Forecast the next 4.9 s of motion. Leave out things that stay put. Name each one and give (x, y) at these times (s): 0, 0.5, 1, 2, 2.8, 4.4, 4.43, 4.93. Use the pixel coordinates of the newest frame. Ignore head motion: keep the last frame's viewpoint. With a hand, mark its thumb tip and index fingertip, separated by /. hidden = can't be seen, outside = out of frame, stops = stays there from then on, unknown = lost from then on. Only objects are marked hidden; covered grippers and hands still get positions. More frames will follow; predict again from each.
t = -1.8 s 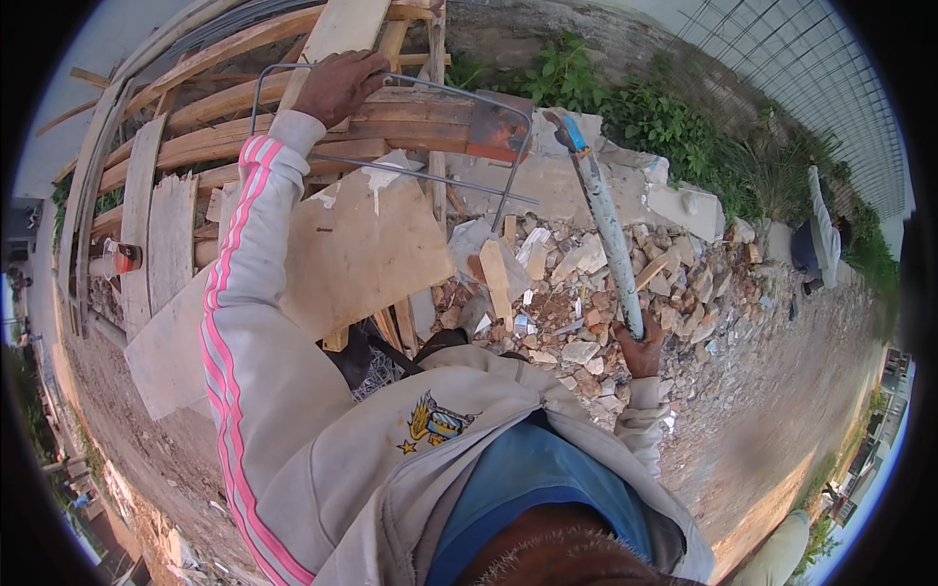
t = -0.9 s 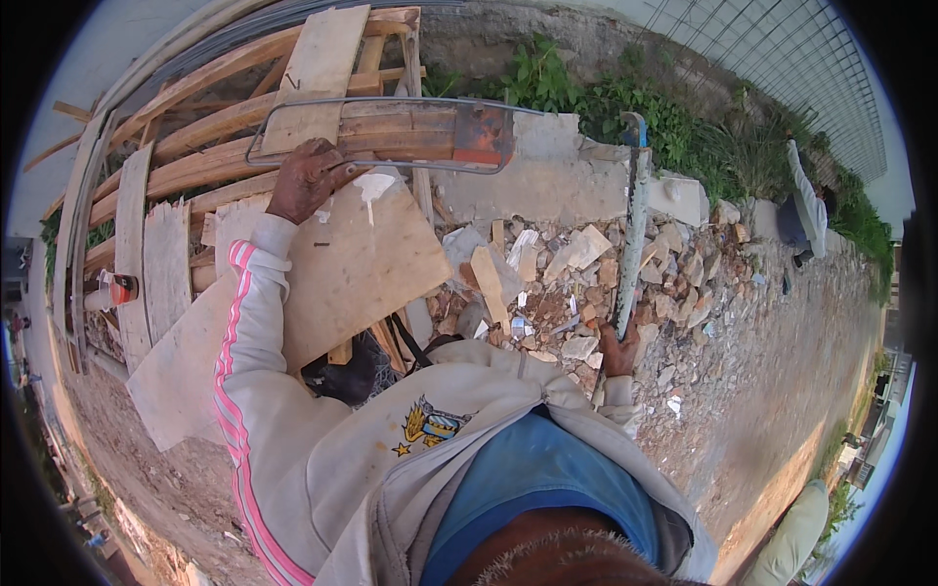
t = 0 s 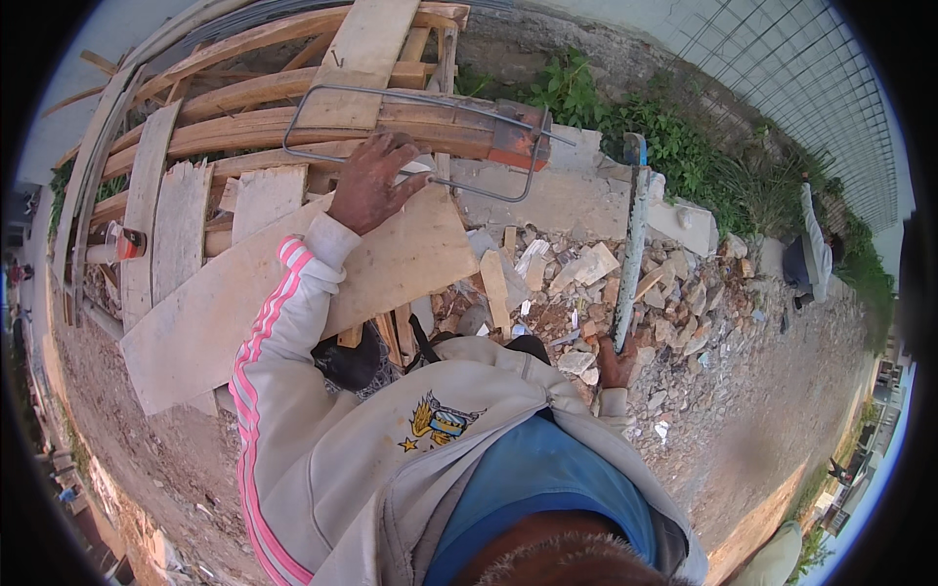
bent rectangular rebar stirrup: (413, 139) (418, 128) (421, 143) (415, 157) (414, 139) (433, 148) stops
pale blue pipe rebar-bending lever: (633, 256) (628, 222) (638, 175) (633, 180) (634, 124) (624, 122) (625, 122) (634, 119)
left hand: (428, 183)/(422, 152) (518, 205)/(513, 185) (374, 102)/(347, 107) (365, 83)/(322, 76) (382, 75)/(334, 77) (379, 70)/(339, 66) stops
right hand: (602, 336)/(605, 336) (603, 305)/(607, 305) (632, 253)/(636, 256) (668, 224)/(676, 222) (665, 115)/(673, 106) (661, 113)/(656, 96) (661, 113)/(656, 96) (665, 110)/(671, 99)

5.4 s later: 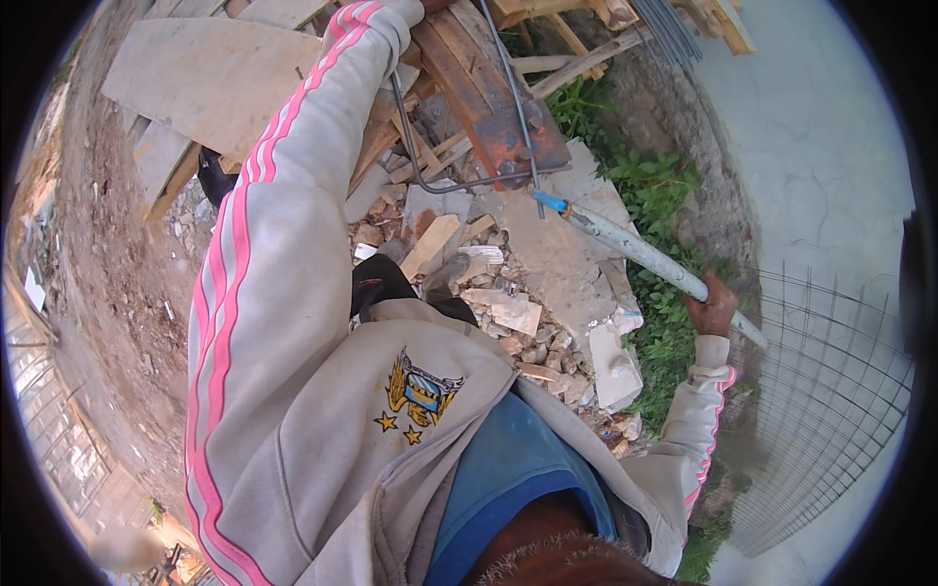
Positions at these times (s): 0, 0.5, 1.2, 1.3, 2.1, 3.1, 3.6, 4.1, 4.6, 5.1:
bent rectangular rebar stirrup: (457, 88) (461, 75) (477, 54) (478, 50) (479, 49) (506, 56) (513, 55) (505, 43) (514, 57) (518, 53)
pale blue pipe rebar-bending lever: (654, 262) (620, 301) (493, 337) (501, 347) (512, 343) (413, 337) (367, 366) (327, 336) (324, 297) (361, 281)
left hand: outside outside outside outside outside outside outside outside (502, 4)/outside outside
right hand: (688, 287)/(702, 286) (641, 339)/(653, 335) (459, 386)/(472, 394) (470, 386)/(488, 395) (460, 465)/(466, 471) (308, 413)/(319, 424) (305, 424)/(307, 411) (255, 378)/(260, 377) (233, 325)/(235, 332) (256, 333)/(278, 330)

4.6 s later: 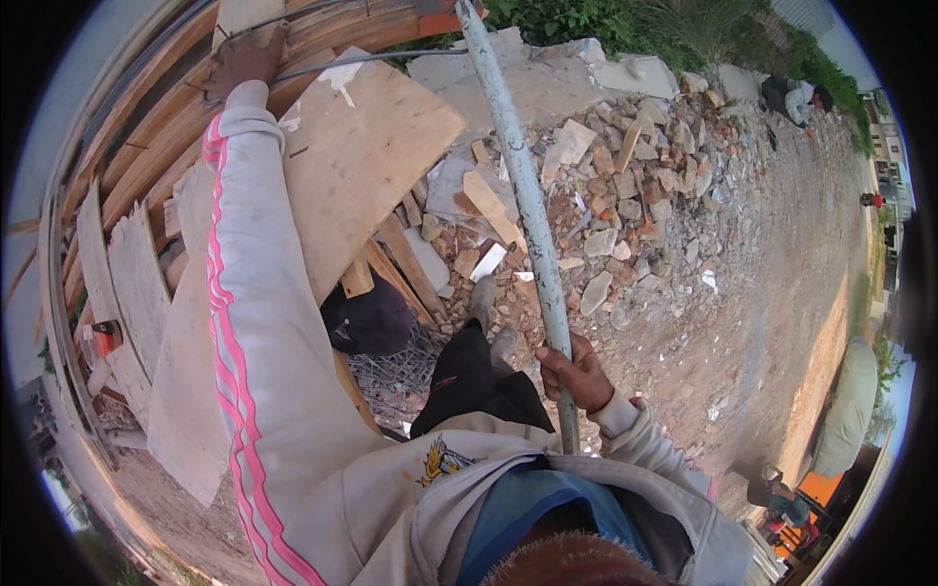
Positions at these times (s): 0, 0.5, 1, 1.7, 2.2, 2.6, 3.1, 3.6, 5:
bent rectangular rebar stirrup: (334, 35) (330, 35) (332, 55) (339, 58) (317, 54) (379, 27) (386, 98) (402, 126) (445, 119)
pale blue pipe rebar-bending lever: (533, 220) (524, 173) (509, 118) (605, 87) outside outside (497, 21) (491, 8) outside
left hand: (284, 30)/(241, 33) (273, 35)/(231, 41) (243, 52)/(215, 56) (207, 66)/(200, 73) (136, 53)/(133, 70) (122, 93)/(147, 113) (259, 266)/(203, 284) (364, 374)/(247, 381) (489, 295)/(459, 324)
right hand: (541, 352)/(548, 357) (557, 326)/(555, 312) (545, 225)/(549, 221) (613, 163)/(618, 162) outside outside/(484, 11) (491, 41)/(490, 44) (503, 43)/(507, 42) (440, 1)/(429, 3)

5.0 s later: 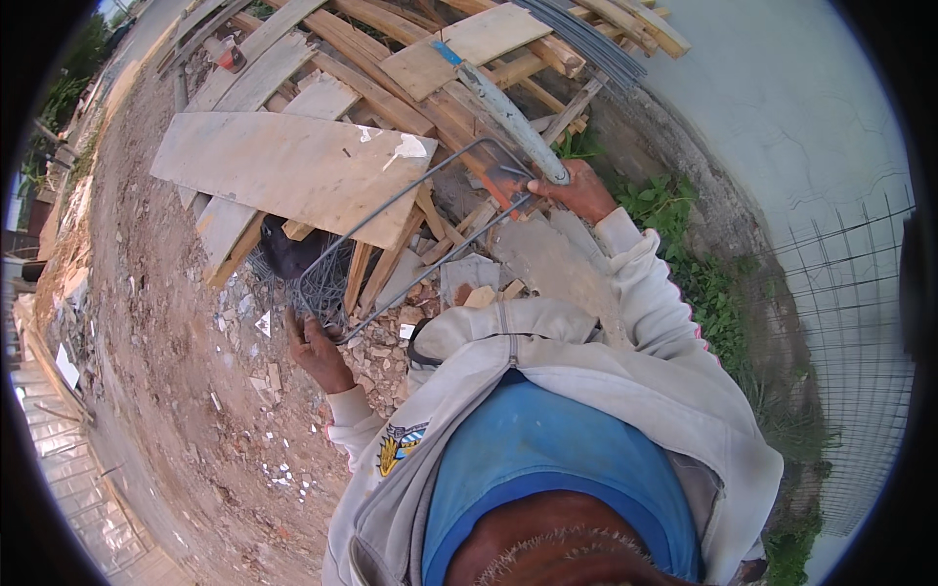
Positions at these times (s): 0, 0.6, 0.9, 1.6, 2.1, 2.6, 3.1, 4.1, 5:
bent rectangular rebar stirrup: (413, 242) (418, 228) (414, 227) (416, 223) (417, 227) (418, 227) (418, 227) (416, 224) (416, 214)
pale blue pipe rebar-bending lever: (531, 144) (544, 146) (554, 149) (544, 148) (638, 235) (620, 235) (638, 199) (650, 231) (652, 241)
left hand: (311, 318)/(292, 305) (302, 294)/(304, 291) (295, 267)/(284, 264) (464, 150)/(462, 138) (467, 151)/(465, 142) (467, 151)/(464, 140) (464, 154)/(463, 140) (474, 146)/(465, 136) (475, 141)/(466, 133)
right hand: (531, 188)/(538, 181) (542, 202)/(548, 205) (544, 202)/(552, 208) (542, 204)/(548, 206) (635, 278)/(638, 267) (634, 258)/(638, 252) (645, 205)/(648, 194) (659, 241)/(665, 234) (653, 249)/(661, 243)

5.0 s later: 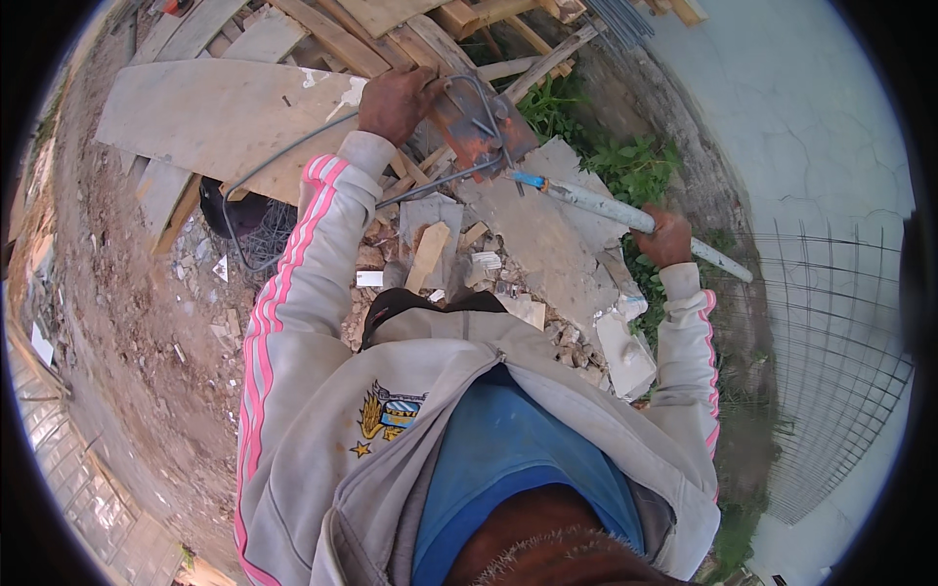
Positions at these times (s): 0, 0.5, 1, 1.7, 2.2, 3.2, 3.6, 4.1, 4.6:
bent rectangular rebar stirrup: (366, 168) (365, 168) (362, 167) (378, 157) (395, 160) (387, 152) (401, 168) (426, 143) (435, 122)
pale blue pipe rebar-bending lever: (633, 217) (638, 212) (641, 221) (548, 329) (568, 321) (544, 331) (482, 351) (376, 387) (422, 346)
left hand: (441, 86)/(432, 76) (444, 80)/(439, 74) (445, 78)/(440, 68) (458, 74)/(456, 72) (466, 83)/(464, 82) (465, 72)/(461, 70) (475, 78)/(479, 75) (491, 58)/(486, 50) (484, 58)/(486, 43)
right hand: (633, 225)/(642, 220) (640, 220)/(650, 213) (640, 226)/(651, 217) (534, 326)/(550, 334) (538, 359)/(584, 352) (499, 472)/(515, 474) (402, 460)/(419, 466) (343, 427)/(357, 440) (374, 419)/(393, 424)

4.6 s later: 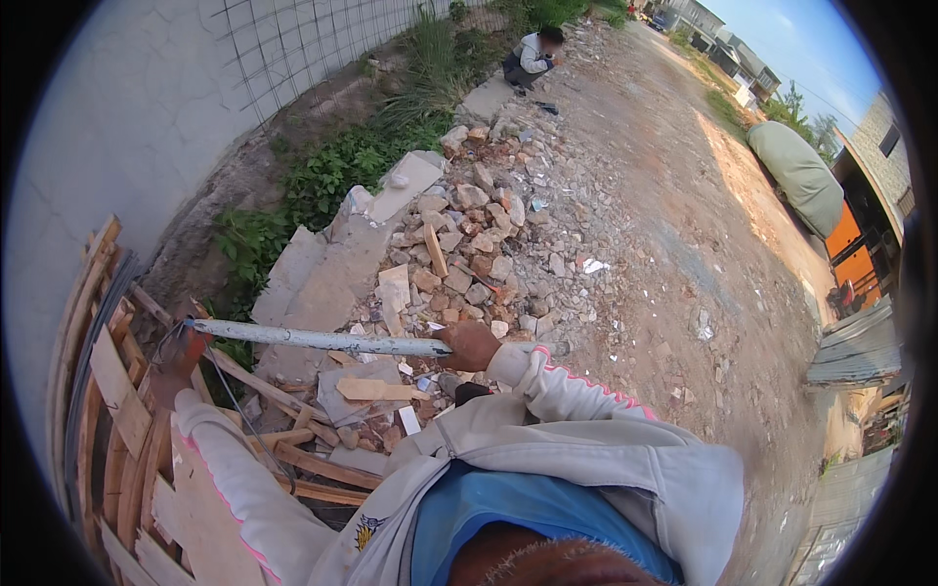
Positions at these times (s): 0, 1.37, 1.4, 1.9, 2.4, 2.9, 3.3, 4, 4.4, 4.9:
bent rectangular rebar stirrup: (217, 393) (245, 403) (244, 402) (228, 416) (227, 413) (235, 422) (273, 466) (262, 407) (261, 410) (247, 399)
pale blue pipe rebar-bending lever: (340, 341) (326, 332) (325, 331) (300, 359) (324, 360) (362, 361) (412, 364) (363, 393) (351, 434) (342, 391)
left hand: (163, 361)/(156, 364) (168, 357)/(168, 363) (168, 358)/(169, 363) (162, 361)/(160, 364) (165, 364)/(155, 365) (164, 350)/(157, 360) (145, 372)/(138, 375) (175, 349)/(169, 355) (183, 339)/(173, 345) (170, 349)/(169, 354)
right hand: (438, 363)/(440, 344) (404, 360)/(414, 353) (403, 361)/(413, 354) (386, 384)/(393, 360) (439, 400)/(431, 371) (513, 398)/(511, 393) (521, 402)/(525, 400) (514, 492)/(518, 485) (473, 551)/(483, 549) (477, 479)/(484, 466)

